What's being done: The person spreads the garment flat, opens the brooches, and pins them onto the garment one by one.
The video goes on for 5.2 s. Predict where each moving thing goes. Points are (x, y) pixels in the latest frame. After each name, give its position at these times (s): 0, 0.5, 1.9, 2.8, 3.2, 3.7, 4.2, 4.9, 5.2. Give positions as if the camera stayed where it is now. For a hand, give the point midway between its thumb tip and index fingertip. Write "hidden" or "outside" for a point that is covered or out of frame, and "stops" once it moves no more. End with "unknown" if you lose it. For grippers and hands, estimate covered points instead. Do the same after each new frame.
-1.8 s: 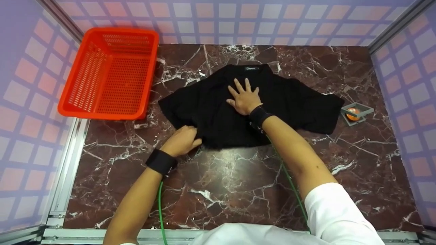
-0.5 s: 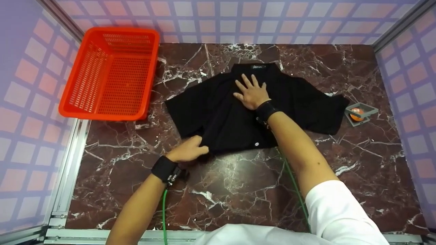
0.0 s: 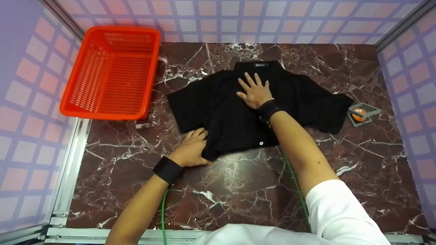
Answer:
left hand: (211, 150) (206, 147) (211, 160) (212, 147) (219, 105) (257, 102) (260, 100) (259, 97) (258, 96)

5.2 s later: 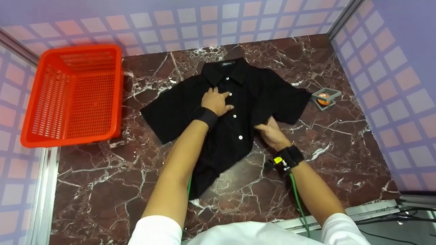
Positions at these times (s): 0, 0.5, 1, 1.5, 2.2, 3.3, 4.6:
left hand: (229, 96) (229, 95) (228, 92) (227, 91) (227, 90) stops
right hand: (251, 116) (258, 122) (261, 129) (266, 133) (274, 146) (276, 143) (291, 159)

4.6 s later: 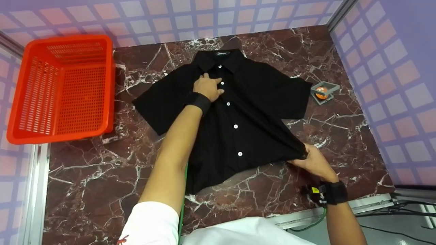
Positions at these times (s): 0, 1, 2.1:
right hand: (287, 154) (299, 148) unknown

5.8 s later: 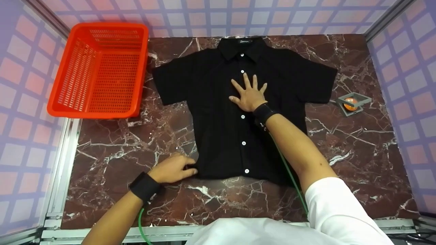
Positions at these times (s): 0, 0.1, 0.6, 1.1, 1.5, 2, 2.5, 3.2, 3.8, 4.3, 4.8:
black short-sleeved shirt: (244, 110) (244, 111) (244, 112) (243, 113) (243, 113) (243, 114) (244, 114) (244, 115) (244, 116) (244, 119) (244, 119)
left hand: (191, 170) (191, 173) (198, 163) (192, 178) (193, 166) (200, 131) (193, 128) (190, 157) (192, 165) (189, 165) (182, 133)

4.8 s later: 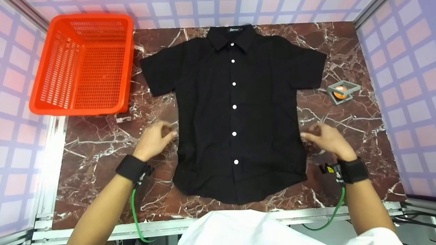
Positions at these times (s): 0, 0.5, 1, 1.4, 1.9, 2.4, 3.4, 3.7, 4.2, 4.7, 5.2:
round orange brooch with white back: (341, 93) (341, 93) (341, 93) (341, 93) (341, 93) (341, 93) (340, 96) (345, 99) (346, 96) (306, 71) (290, 65)
left hand: (173, 127) (187, 122) (185, 121) (189, 137) (186, 137) (194, 108) (247, 68) (255, 63) (256, 61) (252, 60) (254, 58)
right hand: (301, 131) (280, 119) (282, 113) (274, 118) (279, 116) (326, 97) (335, 98) (339, 96) (342, 92) (303, 71) (286, 63)

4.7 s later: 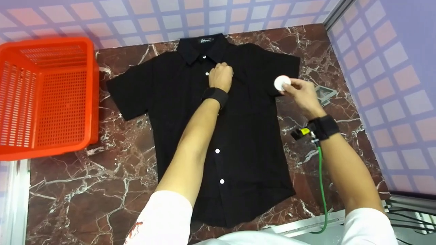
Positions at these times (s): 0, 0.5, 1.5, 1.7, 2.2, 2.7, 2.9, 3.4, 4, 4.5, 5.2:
round orange brooch with white back: (282, 83) (265, 77) (237, 70) stops
right hand: (279, 81) (262, 73) (236, 68) (236, 67) (238, 67) (239, 67) (239, 69) (236, 69) stops

